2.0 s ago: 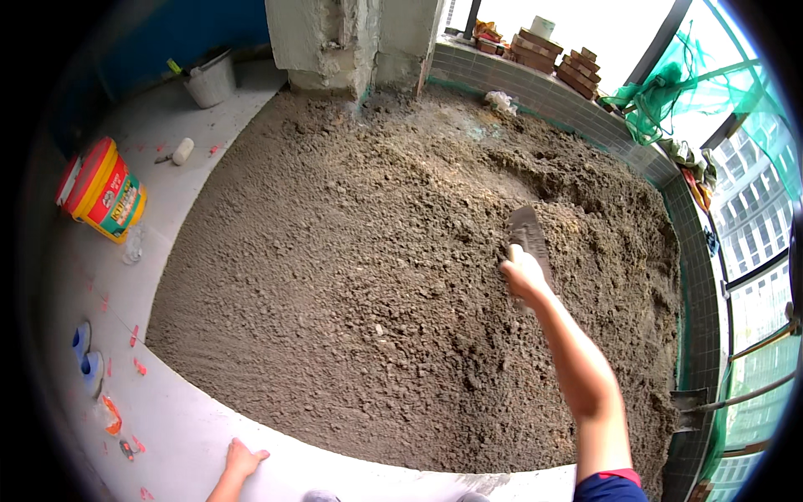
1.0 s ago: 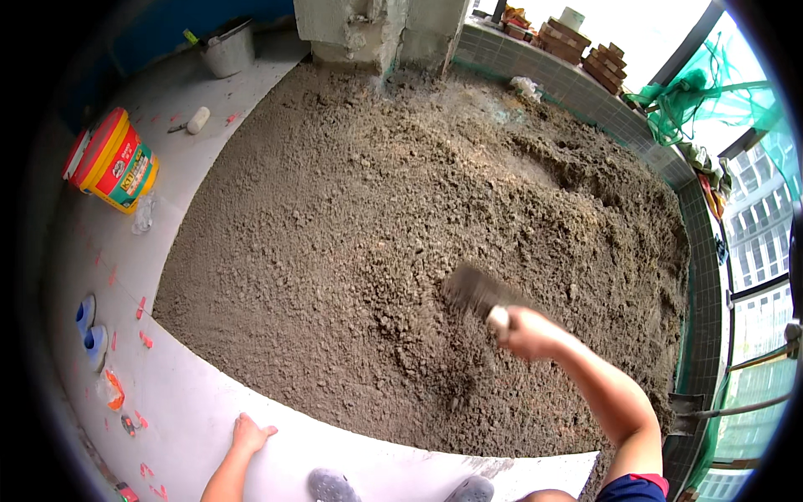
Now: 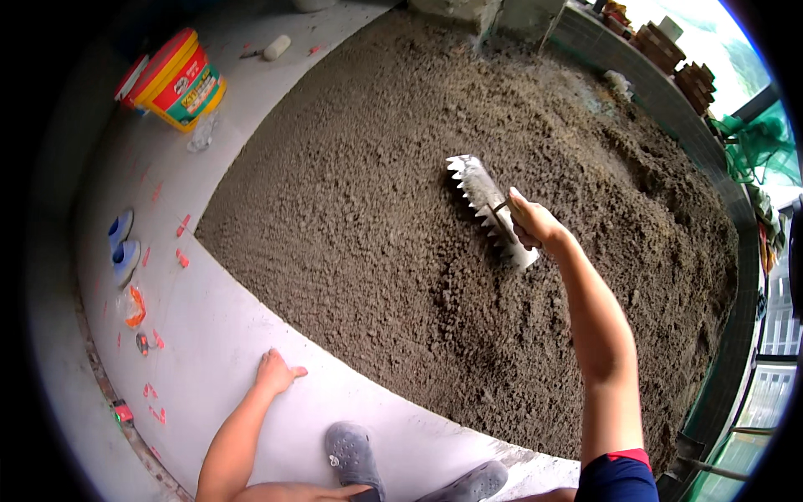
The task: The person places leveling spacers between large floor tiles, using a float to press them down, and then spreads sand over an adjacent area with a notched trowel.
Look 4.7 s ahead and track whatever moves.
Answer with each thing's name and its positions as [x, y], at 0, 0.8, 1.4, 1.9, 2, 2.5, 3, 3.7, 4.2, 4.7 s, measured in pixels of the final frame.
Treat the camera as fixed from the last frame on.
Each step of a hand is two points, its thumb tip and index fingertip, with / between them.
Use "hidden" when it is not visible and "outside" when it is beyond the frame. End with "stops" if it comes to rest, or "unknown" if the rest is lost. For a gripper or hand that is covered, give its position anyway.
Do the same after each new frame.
metal notched trowel: [493, 212] [463, 328] [624, 339] [645, 369] [661, 371] [642, 330] [669, 303] [669, 240] [641, 177] [612, 166]
left hand: [305, 373]/[273, 355] [304, 369]/[271, 350] [289, 360]/[263, 344] [261, 361]/[245, 347] [264, 361]/[249, 344] [309, 379]/[283, 387] [332, 397]/[294, 376] [345, 399]/[298, 378] [343, 400]/[294, 374] [342, 404]/[294, 381]
right hand: [514, 190]/[520, 225] [454, 359]/[466, 349] [603, 363]/[605, 367] [628, 381]/[633, 387] [644, 380]/[649, 387] [630, 352]/[637, 354] [663, 286]/[663, 291] [649, 253]/[654, 254] [623, 191]/[631, 193] [587, 168]/[597, 172]

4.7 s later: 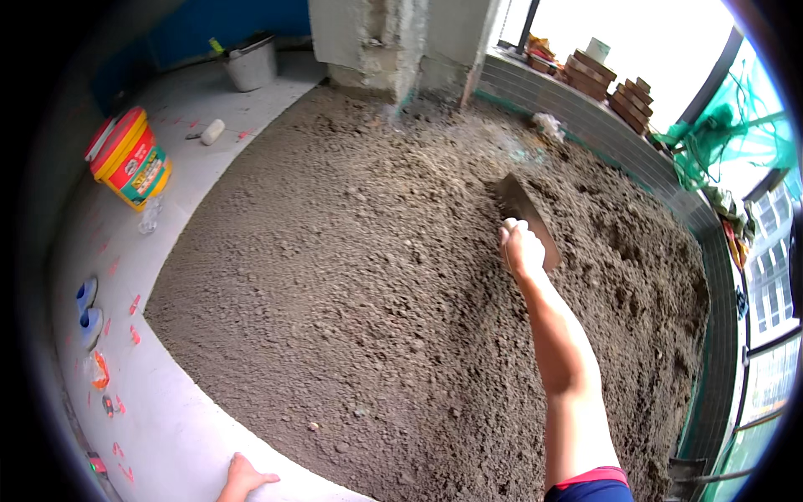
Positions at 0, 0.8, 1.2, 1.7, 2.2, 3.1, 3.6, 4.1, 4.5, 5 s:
metal notched trowel: [527, 221] [609, 283] [510, 236] [366, 272] [645, 356] [421, 355] [640, 382] [577, 420] [629, 455] [630, 494]
left hand: [278, 479]/[235, 456] [276, 485]/[232, 460] [279, 484]/[234, 459] [272, 481]/[235, 460] [270, 480]/[236, 459] [263, 469]/[241, 449] [259, 470]/[232, 459] [241, 459]/[219, 451] [240, 452]/[219, 447] [244, 445]/[221, 441]
right hand: [498, 230]/[512, 231] [620, 283]/[609, 289] [539, 220]/[527, 238] [361, 280]/[367, 285] [612, 362]/[616, 357] [400, 375]/[405, 373] [623, 386]/[625, 389] [565, 444]/[566, 439] [609, 467]/[606, 468] [617, 501]/outside

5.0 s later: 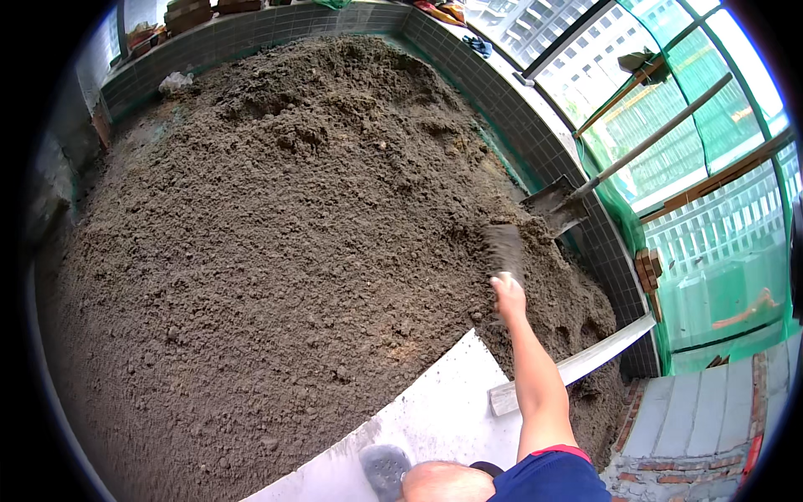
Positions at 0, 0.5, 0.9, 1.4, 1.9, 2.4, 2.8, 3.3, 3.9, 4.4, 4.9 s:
metal notched trowel: [506, 264] [484, 304] [438, 278] [467, 228] [408, 308] [330, 362] [245, 413] [423, 282] [489, 315] [358, 186] [245, 173]
right hand: [498, 280]/[501, 286] [504, 297]/[486, 312] [442, 297]/[448, 305] [446, 249]/[457, 244] [426, 336]/[426, 323] [340, 364]/[344, 378] [253, 443]/[263, 438] [425, 309]/[438, 305] [513, 301]/[498, 312] [377, 170]/[363, 188] [240, 191]/[252, 183]

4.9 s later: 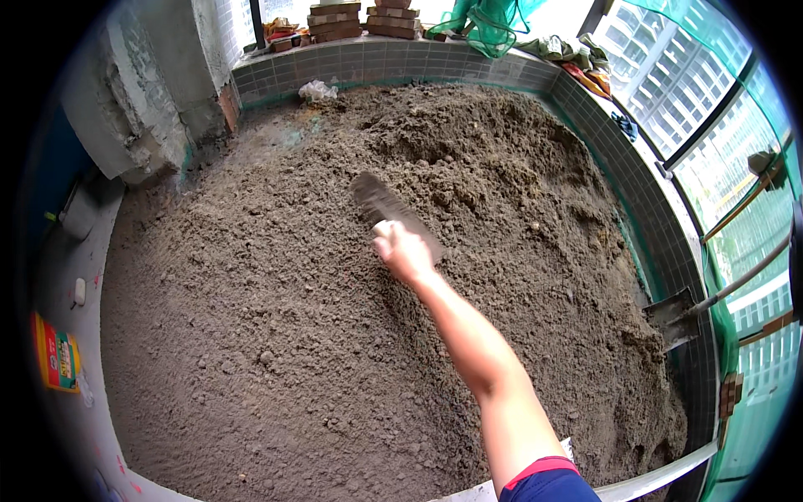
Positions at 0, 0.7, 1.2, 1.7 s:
metal notched trowel: [393, 218] [473, 186] [566, 232] hidden
right hand: [384, 237]/[397, 231] [465, 205]/[467, 182] [546, 233]/[553, 221] unknown

